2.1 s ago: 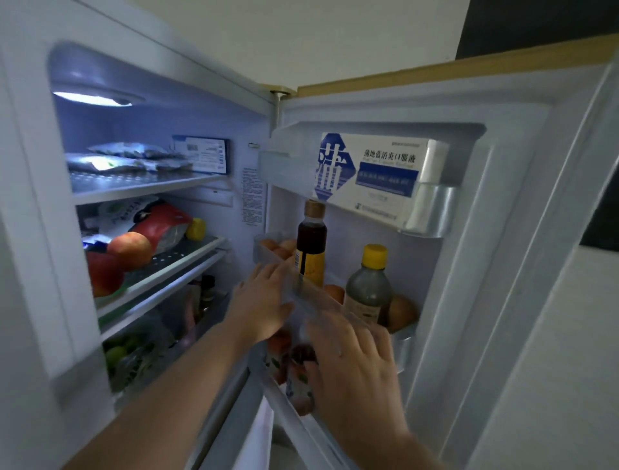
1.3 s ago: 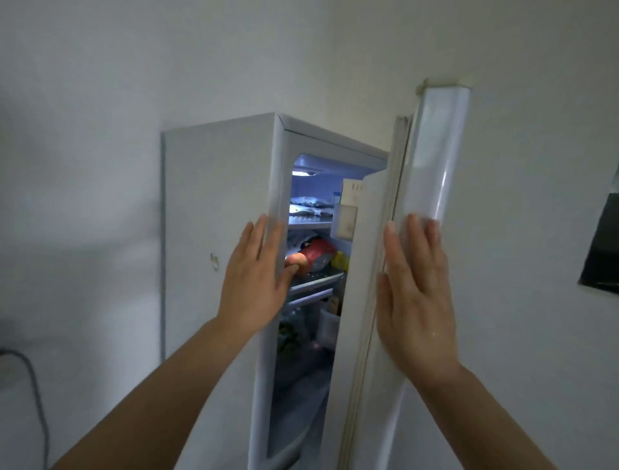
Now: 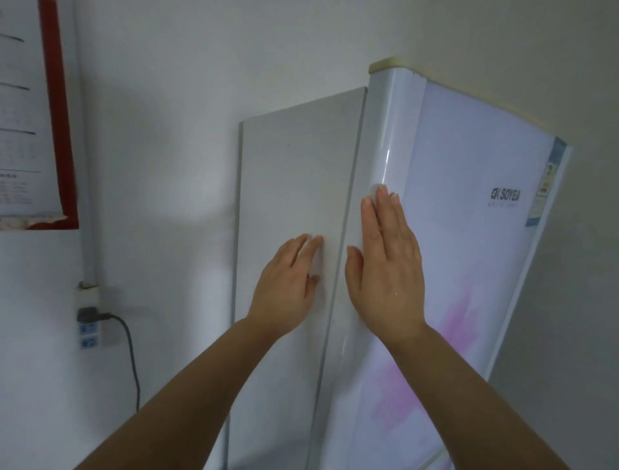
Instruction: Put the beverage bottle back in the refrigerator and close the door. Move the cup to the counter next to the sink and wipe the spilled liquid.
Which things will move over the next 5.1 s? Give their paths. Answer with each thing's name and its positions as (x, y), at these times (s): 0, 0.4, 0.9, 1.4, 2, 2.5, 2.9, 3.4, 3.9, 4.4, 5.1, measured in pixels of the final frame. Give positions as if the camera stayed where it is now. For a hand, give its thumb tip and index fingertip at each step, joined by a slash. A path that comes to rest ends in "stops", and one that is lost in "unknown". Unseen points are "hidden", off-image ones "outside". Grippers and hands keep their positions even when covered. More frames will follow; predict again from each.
white refrigerator door: (445, 276) (423, 292) (423, 292) hidden hidden hidden hidden hidden hidden hidden hidden
left hand: (314, 274)/(314, 236) (228, 379)/(222, 333) outside unknown
right hand: (361, 242)/(372, 199) (285, 419)/(280, 374) outside/(71, 462) outside unknown

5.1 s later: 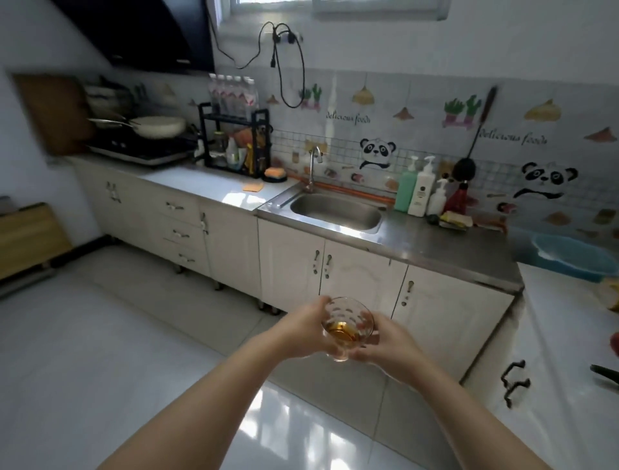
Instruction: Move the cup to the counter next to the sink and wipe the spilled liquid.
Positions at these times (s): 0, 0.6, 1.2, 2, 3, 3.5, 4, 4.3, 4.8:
clear glass cup: (347, 326) (267, 223) (230, 183) (225, 163) (234, 175) stops
left hand: (345, 351)/(336, 295) (269, 232)/(257, 208) (231, 191)/(225, 178) (225, 168)/(222, 160) (232, 177)/(234, 170) (232, 178)/(230, 171) (228, 189)/(229, 184) (227, 185)/(228, 184) (231, 190)/(234, 186)
right hand: (344, 356)/(352, 317) (269, 236)/(271, 218) (228, 191)/(233, 182) (221, 169)/(223, 163) (231, 180)/(238, 175) (231, 180)/(240, 176) (241, 183)/(249, 183) (242, 187)/(246, 190) (245, 187)/(245, 188)

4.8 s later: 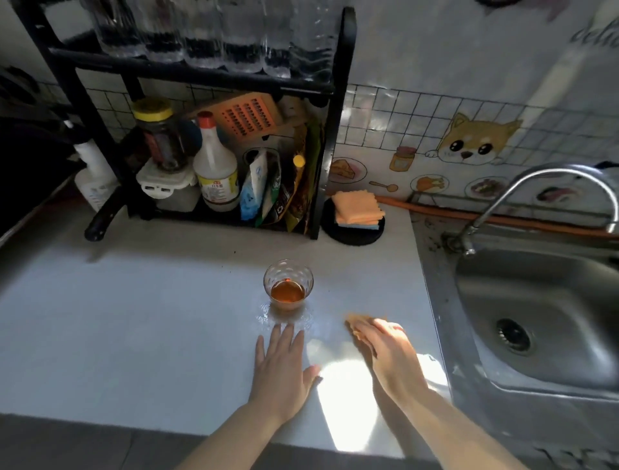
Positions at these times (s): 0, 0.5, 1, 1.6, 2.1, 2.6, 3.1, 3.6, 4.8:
orange cleaning cloth: (362, 327) outside hidden hidden hidden hidden hidden hidden hidden
left hand: (320, 359)/(303, 322) (575, 443)/(551, 389) unknown
right hand: (359, 334)/(348, 324) outside unknown

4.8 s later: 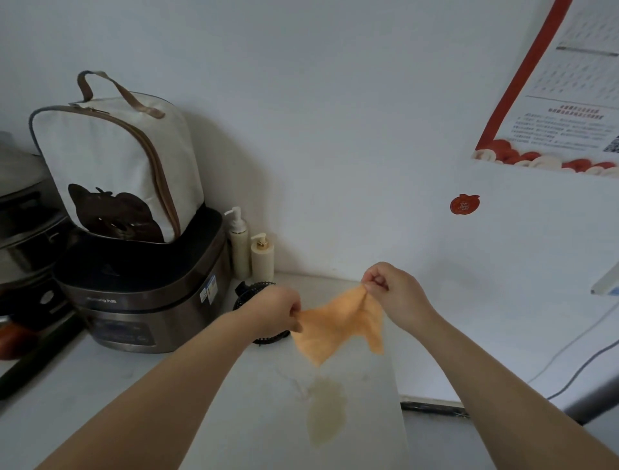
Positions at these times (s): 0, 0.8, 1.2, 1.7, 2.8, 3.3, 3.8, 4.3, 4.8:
orange cleaning cloth: (339, 325) (334, 367) (326, 420) (317, 419) (318, 434) (312, 419) (314, 415) (316, 389) (314, 387)
left hand: (304, 324)/(298, 316) (300, 361)/(298, 356) (304, 392)/(305, 368) (309, 404)/(304, 385) (312, 406)/(307, 374) (300, 391)/(294, 382) outside/(286, 456) (288, 396)/(283, 402) (298, 385)/(298, 384)
right hand: (366, 281)/(362, 283) (375, 367)/(368, 371) (343, 400)/(335, 384) (317, 397)/(318, 375) (321, 416)/(321, 395) (314, 396)/(316, 387) outside (354, 397)/(352, 403) (339, 398)/(342, 389)

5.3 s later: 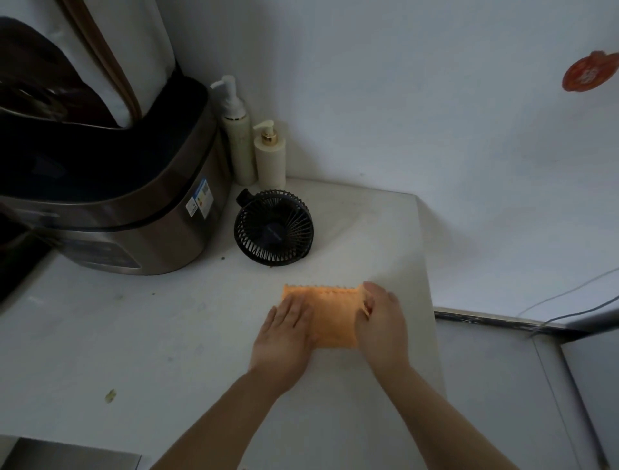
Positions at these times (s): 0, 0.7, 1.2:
orange cleaning cloth: (329, 316) (320, 312) (341, 250)
left hand: (317, 322)/(311, 291) (276, 306)/(271, 305) (282, 312)/(274, 282)
right hand: (366, 310)/(366, 281) (309, 318)/(308, 308) (324, 258)/(329, 237)

